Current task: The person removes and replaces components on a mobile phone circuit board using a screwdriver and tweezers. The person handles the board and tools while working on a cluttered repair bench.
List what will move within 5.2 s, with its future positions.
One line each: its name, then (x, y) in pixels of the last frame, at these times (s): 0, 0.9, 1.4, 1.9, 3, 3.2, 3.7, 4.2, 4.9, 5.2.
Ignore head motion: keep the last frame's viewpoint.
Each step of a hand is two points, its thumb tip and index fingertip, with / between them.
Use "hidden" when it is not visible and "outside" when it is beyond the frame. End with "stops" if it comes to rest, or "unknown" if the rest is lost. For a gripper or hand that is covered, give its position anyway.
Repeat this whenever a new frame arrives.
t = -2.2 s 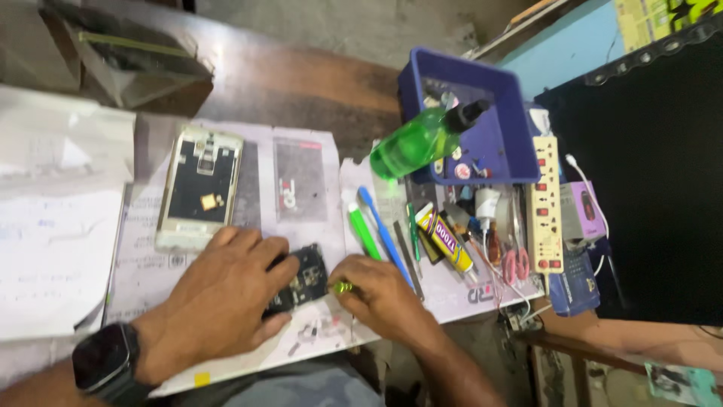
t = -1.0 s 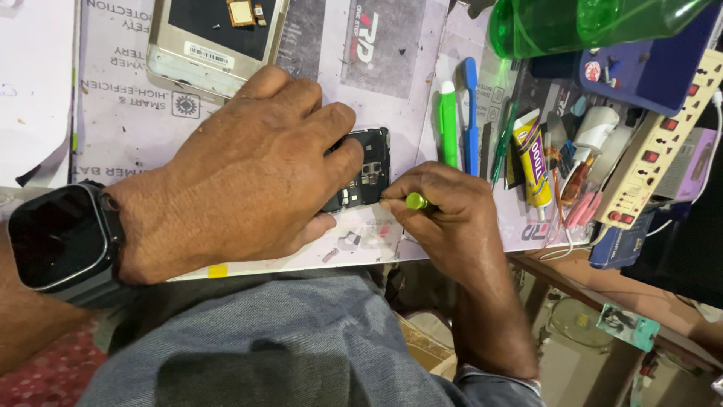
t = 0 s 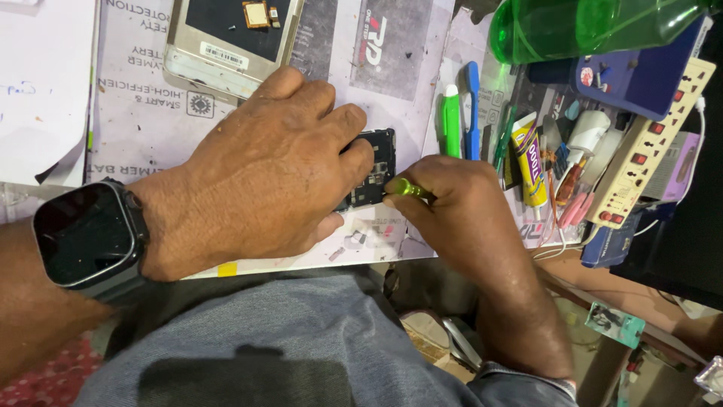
opened black phone with circuit board: (374, 171) (378, 170) (375, 174) (377, 156) stops
yellow-green screwdriver: (404, 188) (383, 218) (407, 197) (444, 229) (400, 213) (386, 220) (416, 208) (412, 195) (411, 184) (413, 185)
left hand: (335, 216)/(349, 153) (333, 220)/(350, 150) (329, 218)/(348, 154) (343, 206)/(353, 130) (343, 204)/(347, 130) (342, 207)/(347, 136) (338, 212)/(345, 138) (335, 208)/(339, 144) (335, 202)/(336, 146) (334, 200)/(330, 151)
right hand: (391, 200)/(399, 189) (405, 213)/(397, 193) (405, 202)/(405, 184) (421, 227)/(424, 215) (400, 215)/(400, 201) (402, 226)/(396, 208) (410, 203)/(409, 188) (404, 190)/(399, 179) (398, 192)/(398, 177) (398, 192)/(397, 180)

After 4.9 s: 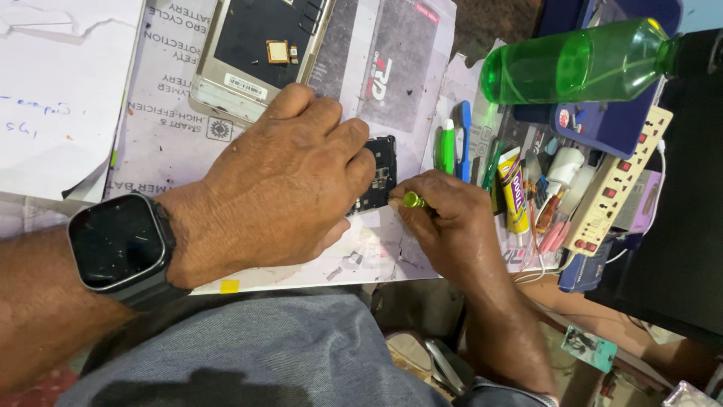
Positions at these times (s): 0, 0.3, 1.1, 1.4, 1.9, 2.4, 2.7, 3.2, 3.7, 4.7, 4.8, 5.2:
opened black phone with circuit board: (378, 174) (380, 175) (382, 174) (382, 174) (384, 175) (385, 175) (384, 176) (390, 174) (394, 175) (394, 161) stops
yellow-green screwdriver: (412, 200) (414, 201) (417, 190) (420, 200) (427, 206) (427, 205) (440, 217) (423, 216) (420, 214) (414, 206) (414, 208) (418, 216)
left hand: (341, 214)/(345, 162) (341, 212)/(339, 167) (338, 213)/(337, 170) (341, 208)/(340, 169) (341, 206)/(351, 164) (344, 206)/(353, 166) (337, 205)/(356, 159) (346, 205)/(377, 142) (351, 182)/(374, 143) (350, 176)/(365, 155) stops
right hand: (399, 207)/(400, 193) (399, 207)/(399, 196) (398, 206)/(402, 200) (399, 208)/(404, 196) (399, 207)/(404, 201) (400, 207)/(403, 202) (409, 210)/(413, 208) (398, 208)/(403, 199) (394, 206)/(400, 198) stops

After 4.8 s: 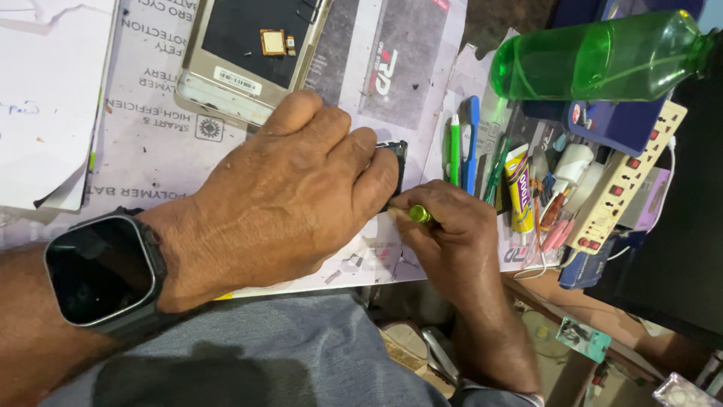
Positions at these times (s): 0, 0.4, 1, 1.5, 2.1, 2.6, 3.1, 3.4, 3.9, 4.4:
opened black phone with circuit board: (400, 170) (397, 173) (397, 176) (394, 183) (387, 190) stops
yellow-green screwdriver: (419, 214) (424, 223) (423, 227) (427, 219) (484, 258) (478, 263) (475, 259) stops
left hand: (353, 184)/(368, 158) (350, 187)/(365, 159) (347, 193)/(366, 158) (347, 188)/(364, 159) (347, 235)/(359, 176) (352, 241)/(368, 173) (349, 239)/(363, 173) stops
right hand: (397, 217)/(400, 204) (397, 214)/(399, 202) (402, 217)/(401, 203) (403, 213)/(402, 202) (489, 272)/(520, 253) (477, 271)/(533, 269) (476, 265)/(528, 264) (475, 260)/(527, 260) stops

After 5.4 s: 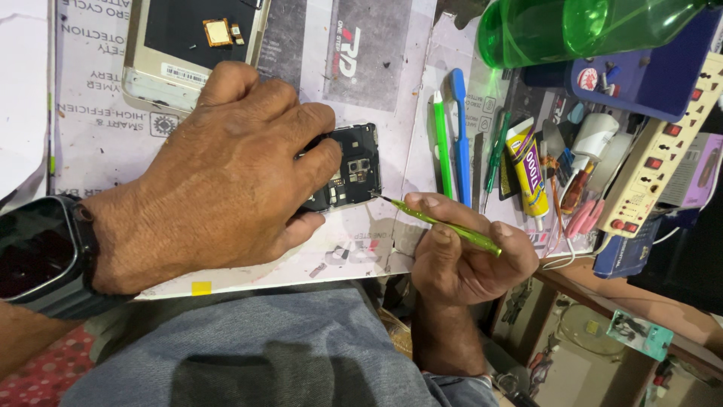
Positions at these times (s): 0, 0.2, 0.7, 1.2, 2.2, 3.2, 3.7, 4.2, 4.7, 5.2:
yellow-green screwdriver: (446, 226) (446, 225) (445, 224) (443, 225) (423, 215) (411, 216) (385, 211) (413, 223) stops
right hand: (448, 231)/(498, 226) (450, 230)/(501, 226) (450, 229)/(503, 222) (448, 228)/(498, 221) (413, 220)/(461, 204) (432, 237)/(431, 224) (413, 230)/(425, 229) (438, 246)/(433, 221) (398, 233)/(440, 207) (432, 222)/(438, 203)

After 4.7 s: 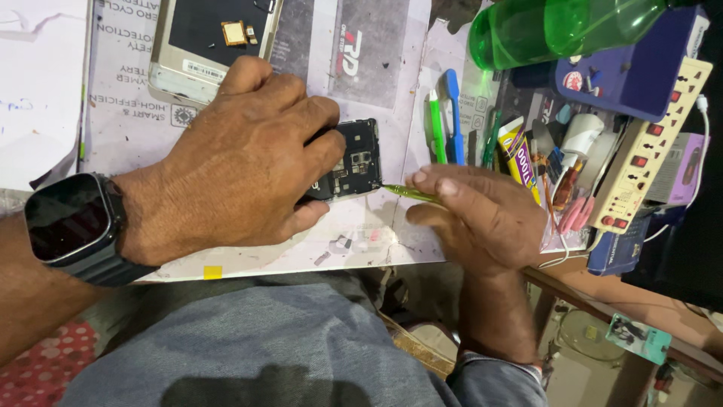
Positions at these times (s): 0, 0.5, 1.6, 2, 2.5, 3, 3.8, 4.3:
left hand: (320, 207)/(325, 140) (320, 206)/(325, 139) (320, 207)/(326, 138) (320, 205)/(326, 135) (323, 212)/(343, 142) (317, 211)/(329, 145) (314, 202)/(327, 133) (316, 202)/(327, 134)
right hand: (405, 211)/(445, 181) (436, 200)/(443, 175) (450, 222)/(439, 202) (460, 219)/(442, 199) (423, 192)/(425, 178) (419, 186)/(434, 166) (413, 189)/(429, 173) (421, 190)/(434, 177)

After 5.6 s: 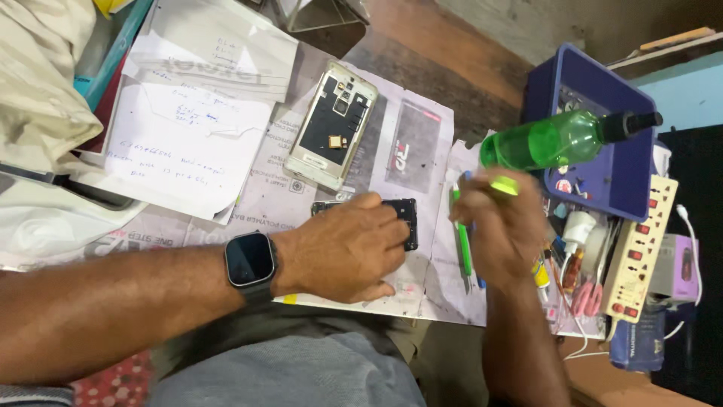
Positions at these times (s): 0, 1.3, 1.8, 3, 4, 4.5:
yellow-green screwdriver: (502, 184) (412, 277) (480, 287) (457, 252) (487, 254) (398, 276)
left hand: (385, 296)/(378, 262) (368, 253)/(371, 220) (375, 234)/(376, 212) (376, 214)/(374, 218) (374, 214)/(372, 216) (372, 223)/(374, 215)
right hand: (473, 190)/(479, 170) (409, 272)/(404, 255) (472, 284)/(489, 269) (458, 248)/(486, 236) (461, 256)/(479, 242) (411, 274)/(404, 263)

